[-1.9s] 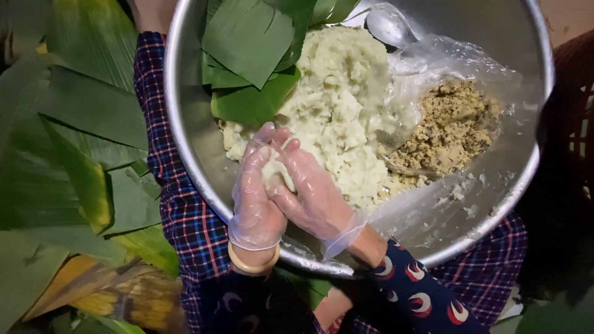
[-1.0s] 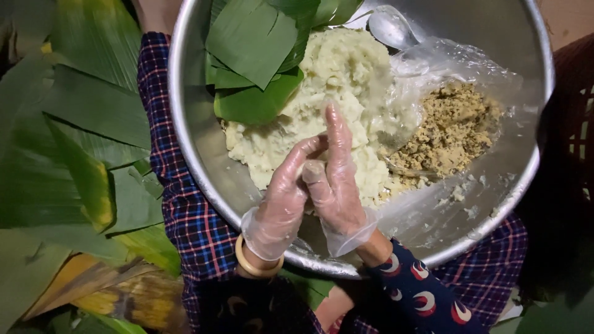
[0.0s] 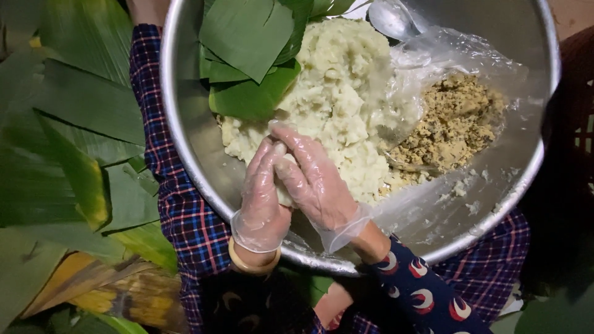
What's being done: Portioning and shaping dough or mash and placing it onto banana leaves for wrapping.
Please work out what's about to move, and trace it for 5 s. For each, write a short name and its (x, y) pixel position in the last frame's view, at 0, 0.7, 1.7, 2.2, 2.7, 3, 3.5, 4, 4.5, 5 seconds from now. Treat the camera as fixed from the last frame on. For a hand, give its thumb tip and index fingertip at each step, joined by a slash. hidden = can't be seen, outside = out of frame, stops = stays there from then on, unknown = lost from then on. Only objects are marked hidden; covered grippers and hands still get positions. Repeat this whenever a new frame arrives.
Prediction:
white dough ball: (286, 176) (283, 176) (284, 174) (284, 172) (284, 172) (277, 172) (277, 173) (279, 169) stops
left hand: (277, 146)/(288, 133) (289, 171)/(286, 140) (269, 158)/(285, 133) (289, 176)/(288, 141) (290, 174)/(278, 150) (262, 164)/(264, 132) (264, 153)/(266, 135) (262, 155)/(261, 134) (265, 150)/(251, 132) (270, 160)/(249, 136)
right hand: (275, 169)/(272, 124) (267, 169)/(265, 131) (271, 175)/(269, 138) (271, 173)/(268, 137) (273, 174)/(270, 137) (265, 178)/(259, 130) (281, 176)/(282, 161) (294, 171)/(279, 162) (281, 169)/(270, 140) (285, 158)/(288, 146)

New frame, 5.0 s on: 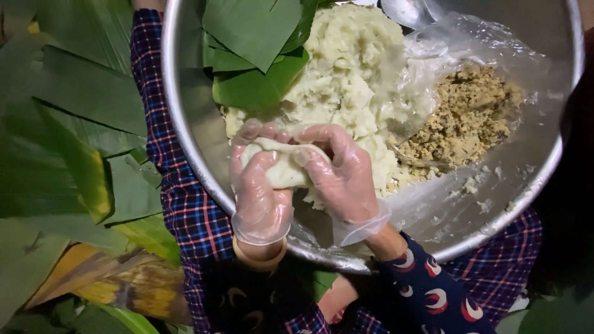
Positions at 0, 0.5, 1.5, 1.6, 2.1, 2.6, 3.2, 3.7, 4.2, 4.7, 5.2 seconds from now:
left hand: (277, 153)/(255, 128) (259, 146)/(241, 120) (269, 151)/(253, 123) (270, 152)/(253, 124) (273, 151)/(258, 124) (274, 152)/(257, 124) (276, 148)/(265, 123) (278, 147)/(271, 123) (277, 147)/(268, 123) (278, 149)/(270, 124) (274, 149)/(275, 116)
right hand: (292, 151)/(295, 139) (277, 168)/(286, 151) (282, 176)/(280, 141) (281, 177)/(278, 142) (282, 175)/(280, 142) (291, 175)/(281, 142) (283, 172)/(284, 145) (286, 176)/(289, 157) (288, 171)/(289, 159) (287, 172)/(288, 159) (283, 168)/(283, 125)

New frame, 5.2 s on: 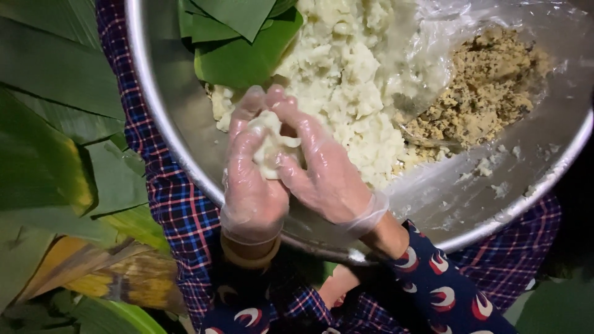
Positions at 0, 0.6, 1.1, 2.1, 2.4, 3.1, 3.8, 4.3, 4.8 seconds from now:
white dough ball: (270, 145) (277, 143) (280, 146) (268, 149) (265, 149) (270, 156) stops
left hand: (262, 134)/(262, 95) (276, 127)/(277, 94) (270, 139)/(279, 91) (249, 133)/(242, 101) (243, 132)/(239, 103) (264, 132)/(265, 102) (265, 132)/(271, 110) (265, 131)/(268, 105) (260, 136)/(269, 102)
right hand: (272, 156)/(271, 106) (274, 161)/(273, 114) (275, 163)/(279, 91) (267, 163)/(259, 108) (277, 155)/(266, 118) (279, 151)/(267, 124) (282, 154)/(266, 124) (282, 153)/(264, 126) (280, 155)/(264, 120)

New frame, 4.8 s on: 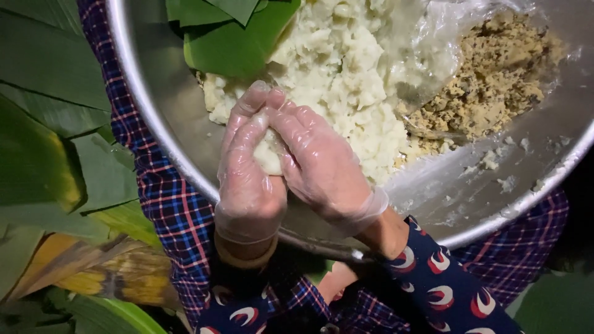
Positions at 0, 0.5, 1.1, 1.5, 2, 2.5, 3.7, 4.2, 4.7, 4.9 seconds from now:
white dough ball: (268, 150) (270, 156) (278, 158) (277, 135) (261, 137) (272, 148) (267, 145) stops
left hand: (259, 128)/(267, 91) (264, 126)/(265, 94) (279, 124)/(296, 89) (277, 141)/(270, 92) (241, 116)/(255, 84) (264, 129)/(258, 89) (257, 131)/(260, 89) (258, 129)/(261, 88) (258, 132)/(264, 90) (278, 145)/(266, 118)
right hand: (280, 148)/(263, 111) (278, 144)/(269, 129) (279, 136)/(279, 151) (264, 145)/(277, 78) (279, 147)/(267, 100) (276, 144)/(287, 149) (277, 150)/(279, 135) (278, 151)/(274, 124) (281, 152)/(285, 149) (280, 153)/(281, 143)

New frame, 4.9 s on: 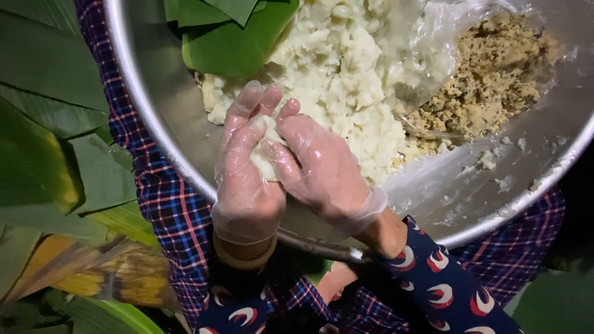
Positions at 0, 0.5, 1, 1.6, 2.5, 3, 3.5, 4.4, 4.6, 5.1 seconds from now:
white dough ball: (265, 148) (265, 148) (264, 150) (265, 153) (290, 158) (267, 133) (277, 120) (282, 131) (281, 126) (278, 121)
left hand: (276, 146)/(265, 119) (257, 131)/(258, 89) (256, 131)/(257, 91) (255, 131)/(254, 95) (278, 131)/(290, 90) (262, 124)/(254, 83) (274, 114)/(274, 82) (263, 96)/(273, 88) (261, 94)/(273, 75) (246, 95)/(272, 71)
right hand: (278, 154)/(279, 144) (277, 154)/(277, 142) (275, 152)/(276, 144) (277, 155)/(273, 148) (269, 150)/(275, 157) (284, 143)/(285, 117) (283, 149)/(274, 130) (436, 82)/(435, 70) (431, 86)/(431, 65) (282, 139)/(274, 123)

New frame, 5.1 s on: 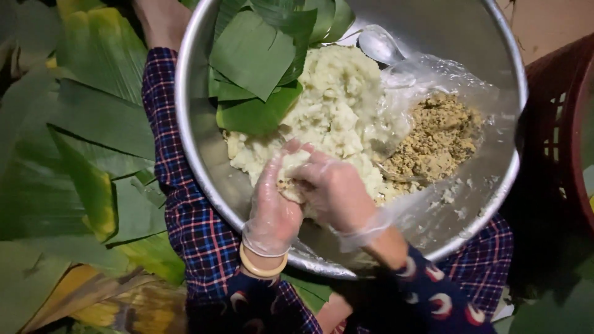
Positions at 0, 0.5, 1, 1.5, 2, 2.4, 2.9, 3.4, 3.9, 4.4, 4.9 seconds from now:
white dough ball: (292, 176) (290, 178) (294, 184) (295, 183) (295, 184) (266, 183) (346, 184) (345, 196) (363, 181) (370, 179) (364, 185)
cut banana leaf piece: (252, 54) (252, 54) (252, 54) (252, 54) (252, 54) (252, 54) (252, 54) (294, 105) (316, 181) (296, 184) (297, 175)
left hand: (271, 157)/(289, 142) (275, 159)/(282, 133) (280, 161)/(278, 131) (266, 167)/(284, 135) (283, 163)/(282, 149) (269, 159)/(257, 141) (292, 123)/(274, 84) (264, 129)/(263, 127) (323, 221)/(308, 163) (279, 193)/(292, 174) (272, 183)/(249, 165)
right hand: (296, 189)/(290, 177) (280, 187)/(275, 162) (290, 194)/(299, 132) (294, 195)/(288, 150) (299, 196)/(293, 187) (329, 187)/(327, 170) (335, 188)/(333, 160) (351, 181)/(333, 164) (370, 164)/(372, 149) (381, 166)/(378, 142) (369, 167)/(365, 149)

